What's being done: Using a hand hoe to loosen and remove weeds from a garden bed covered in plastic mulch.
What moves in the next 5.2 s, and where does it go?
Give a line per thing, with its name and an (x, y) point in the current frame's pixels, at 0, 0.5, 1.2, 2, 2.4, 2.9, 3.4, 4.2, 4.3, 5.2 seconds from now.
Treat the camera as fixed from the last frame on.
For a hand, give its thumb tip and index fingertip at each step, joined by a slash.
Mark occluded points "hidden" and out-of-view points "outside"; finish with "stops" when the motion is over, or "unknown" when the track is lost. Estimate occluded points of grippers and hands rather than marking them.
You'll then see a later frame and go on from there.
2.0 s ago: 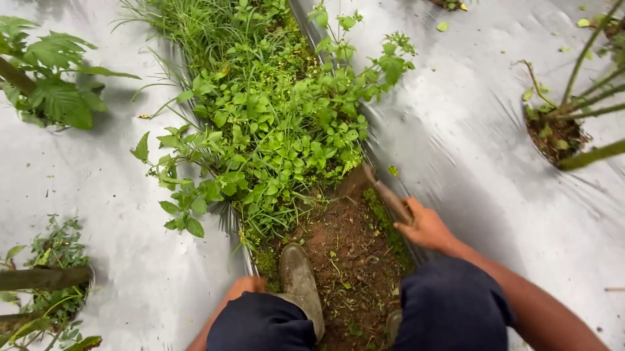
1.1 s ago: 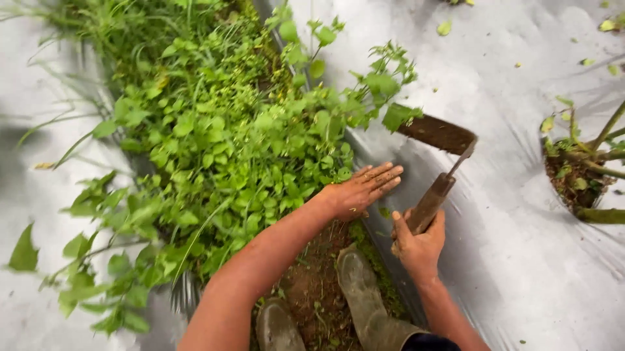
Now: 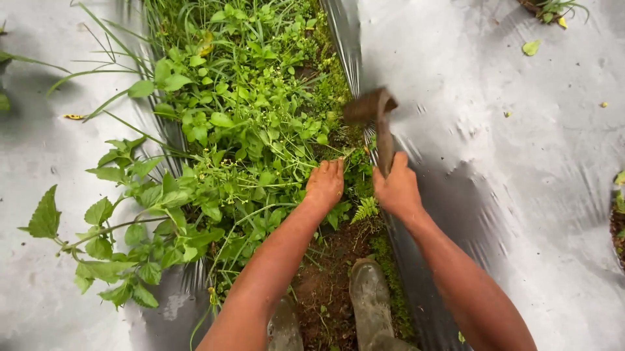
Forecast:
hand hoe with wooden handle: (379, 125) (390, 122) (439, 142) (398, 152) (394, 153) (399, 153) (379, 163) (411, 158) (413, 162) (393, 249)
bunch of leafy green weeds: (278, 156) (264, 162) (273, 160) stops
left hand: (338, 180)/(339, 162) (312, 213)/(315, 199) (368, 170)/(365, 146) (368, 166)/(357, 161) (358, 190)/(355, 190) (369, 169)/(355, 169) (363, 175)/(359, 175) (394, 201)/(365, 196) (394, 222)/(368, 210) (346, 235)/(342, 236)
right hand: (372, 174)/(388, 168) (374, 179)/(388, 174) (414, 192)/(424, 194) (397, 202)/(408, 195) (395, 201)/(406, 195) (399, 204)/(411, 199) (389, 206)/(399, 195) (406, 212)/(418, 211) (408, 216)/(420, 214) (402, 296)/(413, 283)

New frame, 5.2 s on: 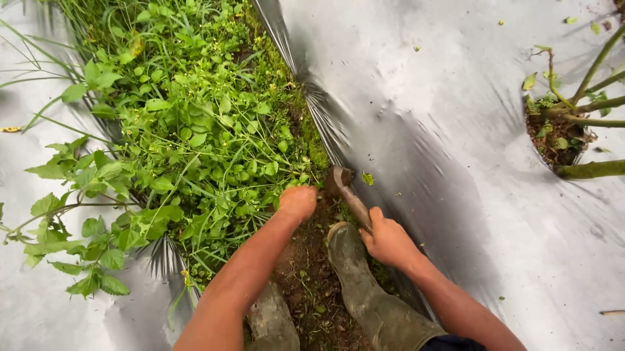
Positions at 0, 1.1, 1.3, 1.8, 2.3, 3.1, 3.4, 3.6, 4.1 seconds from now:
hand hoe with wooden handle: (348, 193) (343, 167) (346, 159) (341, 152) (349, 150) (361, 142) (361, 143) (359, 144) (355, 142)
bunch of leafy green weeds: (234, 156) (234, 156) (234, 156) (234, 156) (222, 162) (225, 152) stops
left hand: (310, 196)/(308, 200) (299, 205)/(296, 202) (305, 191)/(313, 172) (316, 184)/(316, 179) (266, 199)/(266, 198) (292, 165)/(294, 162) (300, 163)/(302, 141) (295, 156)/(300, 153) (266, 201)/(267, 201)
right hand: (363, 233)/(372, 220) (353, 216)/(363, 206) (351, 206)/(361, 198) (347, 199)/(358, 191) (350, 195)/(362, 190) (362, 191)/(375, 184) (364, 189)/(374, 183) (363, 190)/(373, 184) (354, 189)/(365, 184)

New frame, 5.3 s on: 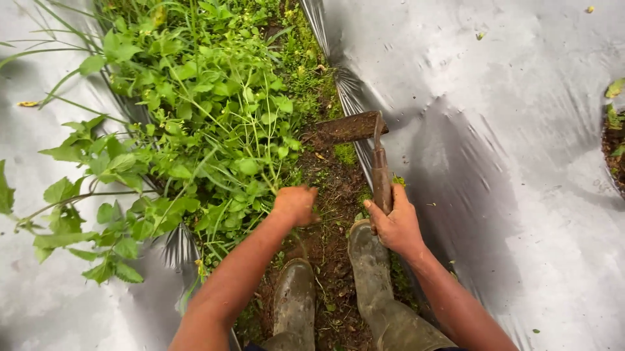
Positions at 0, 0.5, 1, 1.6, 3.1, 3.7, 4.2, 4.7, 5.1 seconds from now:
hand hoe with wooden handle: (374, 149) (375, 150) (375, 149) (363, 151) (330, 181) (356, 180) (324, 148) (306, 165) (312, 168)
bunch of leafy green weeds: (239, 151) (239, 151) (239, 151) (239, 151) (238, 158) (250, 199) (244, 199) stops
left hand: (309, 220)/(305, 203) (313, 210)/(309, 211) (315, 217)/(309, 206) (293, 252)/(288, 257) (264, 188)/(278, 173) (273, 224)/(272, 225) (265, 230)/(264, 226) stops
right hand: (369, 199)/(378, 196) (371, 200)/(380, 195) (372, 200)/(380, 197) (360, 199)/(368, 195) (335, 223)/(340, 218) (355, 227)/(364, 221) (320, 178)/(327, 178) (311, 194)/(318, 187) (318, 202)/(323, 194)

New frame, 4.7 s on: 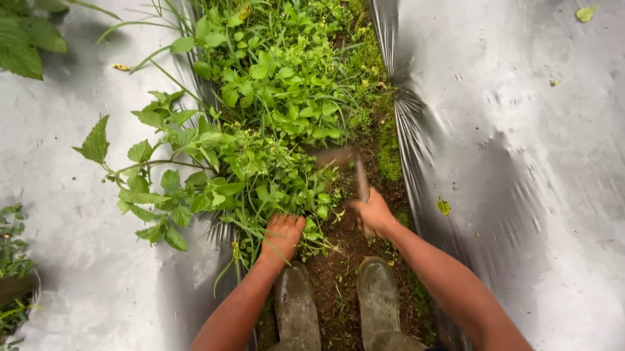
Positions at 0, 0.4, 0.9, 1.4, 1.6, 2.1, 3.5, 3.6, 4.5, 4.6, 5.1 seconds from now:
hand hoe with wooden handle: (355, 172) (362, 175) (357, 196) (371, 191) (374, 181) (367, 192) (350, 210) (366, 193) (343, 186) (346, 185) (354, 173)
bunch of leafy green weeds: (283, 193) (285, 195) (294, 194) (290, 204) (288, 208) (288, 213) (285, 220) (283, 222) (277, 223) stops
left hand: (298, 228)/(297, 225) (296, 228)/(297, 223) (304, 213)/(326, 187) (308, 223)/(308, 221) (309, 235)/(309, 234) (306, 236)/(306, 234) (293, 249)/(291, 246) (291, 249)/(289, 245) (289, 248)/(287, 245) (288, 249)/(287, 246) (290, 252)/(289, 251)
right hand: (356, 200)/(362, 195) (362, 209)/(366, 203) (352, 233)/(356, 226) (367, 225)/(371, 218) (365, 219)/(371, 214) (367, 225)/(372, 220) (368, 247)/(368, 239) (366, 231)/(367, 225) (347, 220)/(354, 213) stops

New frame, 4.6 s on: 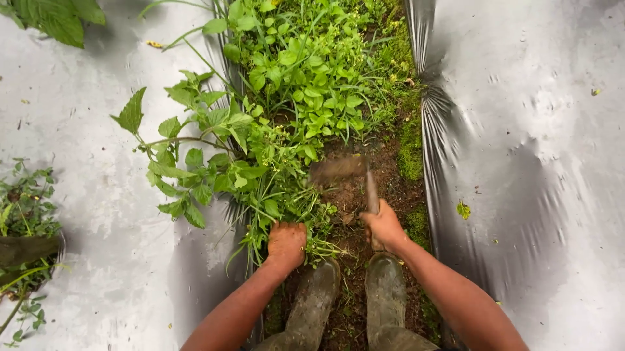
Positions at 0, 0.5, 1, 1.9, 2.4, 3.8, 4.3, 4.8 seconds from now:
hand hoe with wooden handle: (363, 181) (372, 171) (354, 178) (356, 185) (362, 194) (337, 202) (347, 187) (351, 182)
bunch of leafy green weeds: (291, 214) (292, 216) (290, 220) (292, 226) (302, 226) (287, 242) (290, 238) (292, 236)
left hand: (299, 240)/(298, 238) (300, 244)/(299, 242) (300, 249)/(298, 247) (300, 258)/(299, 252) (301, 231)/(302, 217) (291, 262)/(290, 251) (291, 255)/(286, 230) (289, 248)/(282, 240)
right hand: (361, 218)/(367, 211) (359, 214)/(365, 209) (355, 218)/(361, 211) (353, 226)/(359, 217) (363, 236)/(365, 226) (342, 238)/(347, 228) (341, 229)/(346, 218) (343, 227)/(349, 219)

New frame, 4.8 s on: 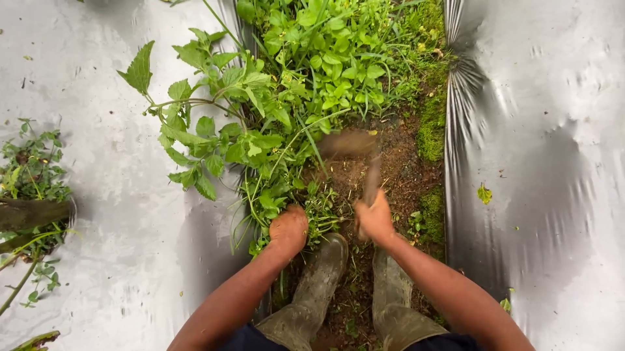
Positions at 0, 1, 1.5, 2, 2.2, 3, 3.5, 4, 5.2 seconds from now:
hand hoe with wooden handle: (367, 160) (372, 162) (342, 163) (358, 162) (366, 155) (405, 163) (416, 165) (413, 170) (420, 174)
bunch of leafy green weeds: (301, 213) (313, 196) (307, 186) (309, 206) (305, 220) (312, 189) (345, 141) (347, 213) (346, 223)
left hand: (298, 224)/(291, 216) (299, 199)/(305, 172) (296, 183)/(292, 185) (304, 218)/(302, 216) (302, 239)/(304, 223) (299, 189)/(298, 187) (324, 148)/(328, 141) (326, 229)/(350, 209) (338, 242)/(362, 226)
right hand: (356, 206)/(362, 198) (365, 203)/(373, 193) (340, 201)/(345, 193) (355, 207)/(359, 197) (358, 194)/(363, 188) (392, 198)/(399, 193) (400, 199)/(406, 194) (399, 210)/(405, 204) (406, 220)/(411, 215)

